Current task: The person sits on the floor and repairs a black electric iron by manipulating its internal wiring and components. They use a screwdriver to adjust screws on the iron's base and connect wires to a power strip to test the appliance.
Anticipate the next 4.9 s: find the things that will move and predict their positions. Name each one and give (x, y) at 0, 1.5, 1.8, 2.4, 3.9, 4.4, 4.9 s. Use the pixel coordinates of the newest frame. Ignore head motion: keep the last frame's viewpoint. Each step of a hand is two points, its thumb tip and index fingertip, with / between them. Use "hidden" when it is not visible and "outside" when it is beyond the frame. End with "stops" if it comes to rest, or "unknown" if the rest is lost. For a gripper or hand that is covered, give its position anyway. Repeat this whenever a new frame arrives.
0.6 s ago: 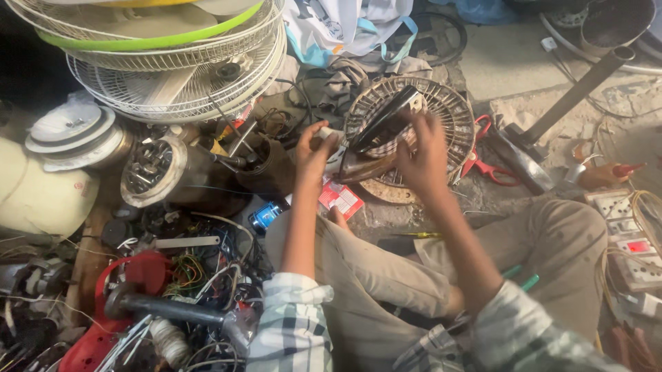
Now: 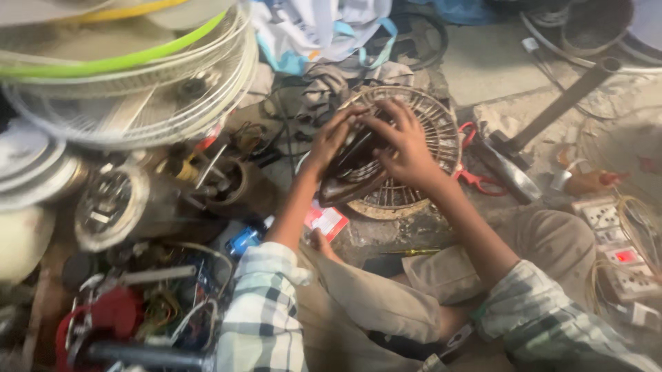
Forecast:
black electric iron: (357, 160) (357, 154) (355, 156) (357, 153) (341, 160) (332, 153) (332, 154)
left hand: (350, 122)/(360, 112) (345, 151)/(334, 131) (352, 160)/(330, 138) (347, 153)/(332, 136) (342, 164)/(316, 143) (344, 159)/(311, 135) (340, 162)/(313, 130)
right hand: (378, 155)/(362, 121) (372, 165)/(354, 115) (369, 167)/(356, 111) (368, 166)/(348, 117) (351, 158)/(321, 118) (347, 160)/(321, 138) (345, 159)/(332, 127)

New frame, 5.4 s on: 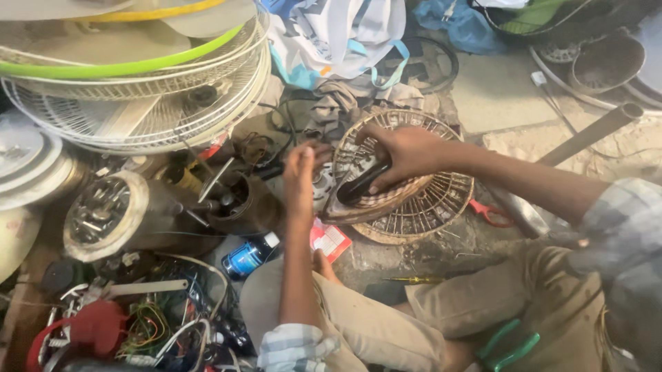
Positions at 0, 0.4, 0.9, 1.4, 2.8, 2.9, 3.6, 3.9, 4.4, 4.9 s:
black electric iron: (372, 184) (395, 191) (405, 190) (406, 192) (398, 188) (396, 188) (396, 195) (395, 195) (410, 212) outside
left hand: (309, 150)/(314, 141) (365, 164)/(372, 157) (383, 198)/(378, 160) (378, 191)/(373, 152) (376, 185)/(383, 161) (378, 186)/(384, 162) (385, 202)/(385, 176) (385, 204)/(386, 179) (355, 165)/(362, 162) (309, 150)/(315, 145)
right hand: (378, 190)/(366, 144) (387, 194)/(392, 142) (407, 162)/(389, 147) (391, 155)/(383, 152) (405, 191)/(394, 164) (403, 193)/(395, 164) (403, 202)/(399, 172) (400, 205)/(403, 175) (419, 213)/(422, 182) outside

